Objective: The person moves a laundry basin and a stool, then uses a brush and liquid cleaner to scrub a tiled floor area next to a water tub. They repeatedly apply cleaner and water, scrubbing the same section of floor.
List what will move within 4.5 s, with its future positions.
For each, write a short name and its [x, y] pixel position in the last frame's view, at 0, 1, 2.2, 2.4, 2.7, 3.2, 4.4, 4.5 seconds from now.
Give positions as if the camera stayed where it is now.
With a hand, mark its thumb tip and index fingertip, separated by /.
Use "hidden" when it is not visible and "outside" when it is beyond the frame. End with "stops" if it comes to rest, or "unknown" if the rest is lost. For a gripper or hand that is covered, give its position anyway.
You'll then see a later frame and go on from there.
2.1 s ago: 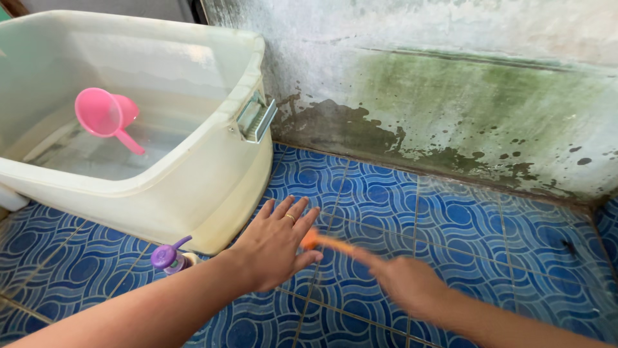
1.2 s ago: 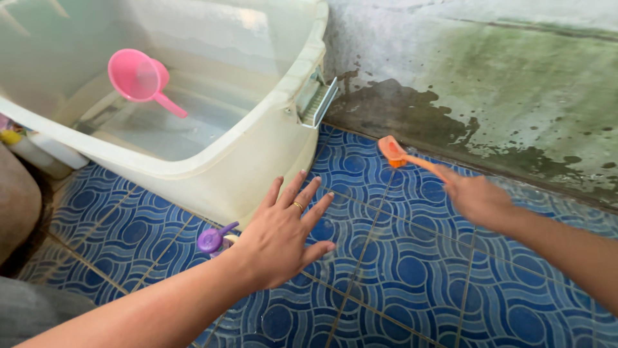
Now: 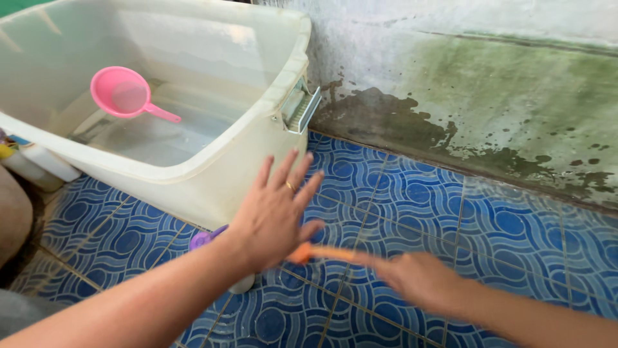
orange long-handled scrub brush: [348, 256] [368, 226] [361, 173] [410, 163] [419, 186] [419, 228] [334, 243] [311, 284]
white bottle with purple pump: [230, 269] [230, 269] [230, 269] [230, 269] [230, 269] [230, 269] [180, 284] [168, 289]
left hand: [324, 221]/[321, 166] [264, 195]/[234, 127] [272, 193]/[237, 126] [272, 195]/[238, 129] [273, 194]/[238, 129] [272, 191]/[239, 123] [179, 264]/[175, 257] [168, 267]/[165, 260]
right hand: [385, 278]/[361, 255] [404, 248]/[385, 228] [387, 184]/[372, 167] [429, 182]/[416, 161] [449, 211]/[441, 189] [448, 256]/[429, 225] [376, 269]/[343, 243] [362, 306]/[323, 281]

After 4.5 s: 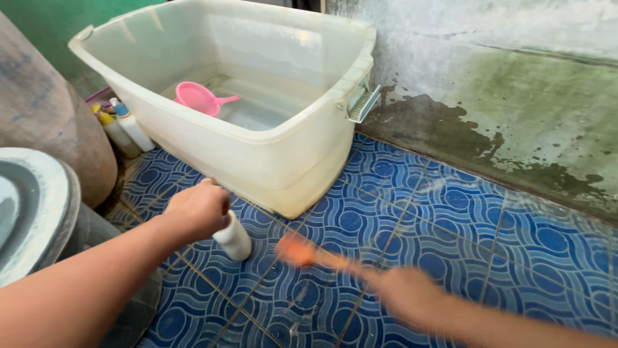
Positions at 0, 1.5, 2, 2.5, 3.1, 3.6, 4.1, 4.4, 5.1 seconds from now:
orange long-handled scrub brush: [344, 264] [442, 242] [399, 270] [411, 252] [402, 260] [445, 289] [457, 293] [516, 264] [428, 286]
white bottle with purple pump: [231, 235] [252, 209] stops
left hand: [228, 220]/[225, 214] [354, 242]/[371, 196] [359, 233]/[374, 186] [361, 238]/[375, 191] [359, 239]/[375, 195] [361, 238]/[374, 198] [380, 240]/[392, 200] [388, 245]/[399, 205] [387, 247]/[397, 205]
right hand: [390, 293]/[356, 264] [471, 275]/[450, 246] [439, 291]/[415, 267] [450, 284]/[419, 251] [441, 286]/[418, 257] [497, 333]/[475, 295] [509, 346]/[483, 299] [536, 312]/[528, 276] [478, 323]/[453, 287]

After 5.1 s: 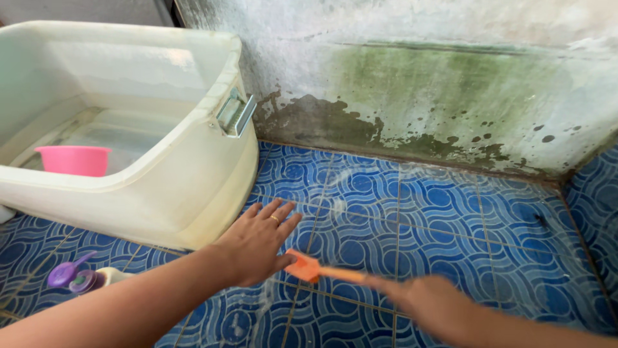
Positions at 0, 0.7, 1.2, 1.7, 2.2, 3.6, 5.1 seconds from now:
orange long-handled scrub brush: [353, 277] [395, 229] [392, 228] [362, 249] [392, 262] [388, 241] [430, 205]
left hand: [294, 260]/[296, 212] [294, 259]/[295, 212] [298, 258]/[299, 213] [304, 272]/[292, 231] [393, 304]/[384, 250] [326, 247]/[312, 212] [292, 253]/[287, 208]
right hand: [403, 296]/[375, 270] [432, 253]/[423, 241] [438, 259]/[411, 226] [402, 275]/[383, 246] [410, 284]/[391, 255] [418, 265]/[404, 237] [450, 219]/[465, 237]

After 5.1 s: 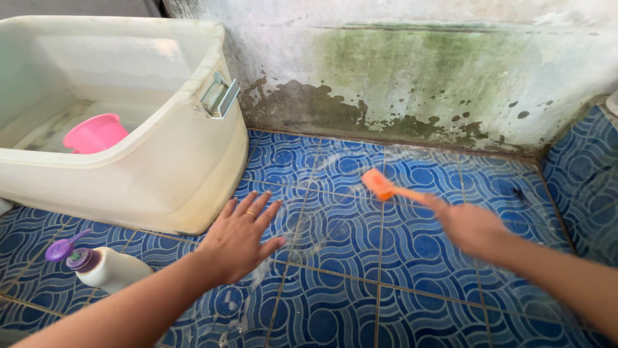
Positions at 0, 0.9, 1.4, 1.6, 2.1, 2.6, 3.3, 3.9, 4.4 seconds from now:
orange long-handled scrub brush: [415, 196] [339, 237] [340, 240] [368, 199] [349, 249] [343, 242] [321, 216] [311, 214] [343, 171]
left hand: [282, 240]/[277, 198] [268, 243]/[265, 196] [279, 239]/[277, 196] [281, 239]/[279, 196] [283, 240]/[281, 198] [285, 240]/[283, 199] [283, 240]/[279, 200] [283, 240]/[276, 203] [281, 242]/[276, 206]
right hand: [434, 209]/[448, 226] [367, 250]/[356, 234] [371, 250]/[352, 230] [398, 214]/[378, 193] [390, 263]/[363, 244] [378, 261]/[356, 238] [360, 229]/[339, 208] [351, 232]/[321, 209] [362, 189]/[356, 176]

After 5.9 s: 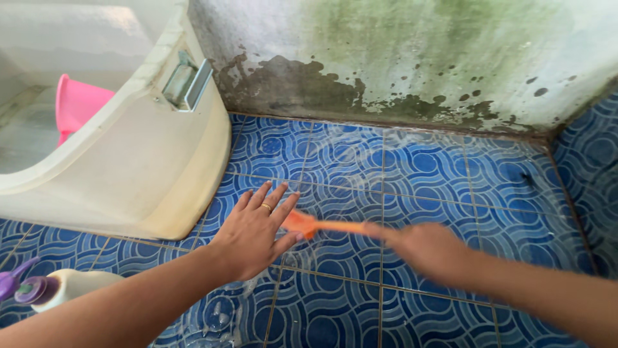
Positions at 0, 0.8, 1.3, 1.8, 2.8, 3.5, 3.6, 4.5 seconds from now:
orange long-handled scrub brush: [352, 227] [439, 183] [431, 195] [464, 193] [364, 218] [397, 208] [447, 201] [531, 195]
left hand: [300, 235]/[295, 191] [310, 236]/[306, 194] [312, 237]/[307, 192] [322, 239]/[318, 192] [324, 238]/[320, 194] [329, 238]/[327, 194] [329, 239]/[327, 195] [347, 235]/[348, 195]
right hand: [400, 248]/[370, 222] [465, 212]/[454, 183] [462, 223]/[450, 199] [481, 217]/[474, 189] [405, 250]/[392, 218] [437, 246]/[425, 212] [490, 245]/[477, 207] [557, 228]/[558, 211]

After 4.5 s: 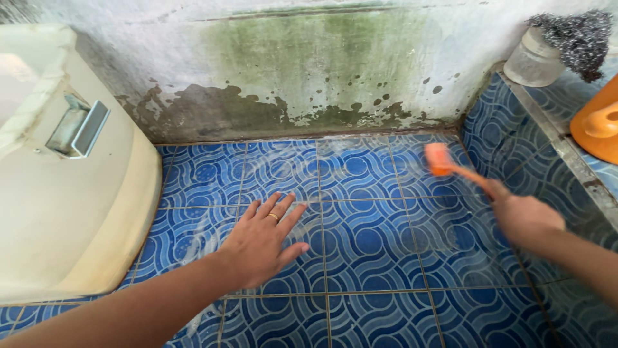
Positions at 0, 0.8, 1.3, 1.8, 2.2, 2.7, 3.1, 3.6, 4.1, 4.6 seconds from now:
orange long-handled scrub brush: [471, 176] [456, 186] [367, 216] [346, 231] [451, 161] [365, 182] [337, 217] [462, 191] [514, 212] [516, 229]
left hand: [305, 245]/[301, 204] [301, 245]/[297, 204] [293, 247]/[288, 204] [261, 247]/[254, 202] [251, 249]/[243, 206] [242, 252]/[235, 210] [254, 246]/[246, 203] [272, 242]/[268, 199] [323, 237]/[319, 189] [316, 243]/[309, 193]
right hand: [497, 202]/[496, 187] [488, 214]/[487, 194] [413, 251]/[396, 217] [393, 266]/[374, 231] [460, 170]/[467, 179] [398, 208]/[407, 215] [370, 243]/[373, 238] [485, 208]/[476, 189] [556, 215]/[536, 203] outside/[575, 145]

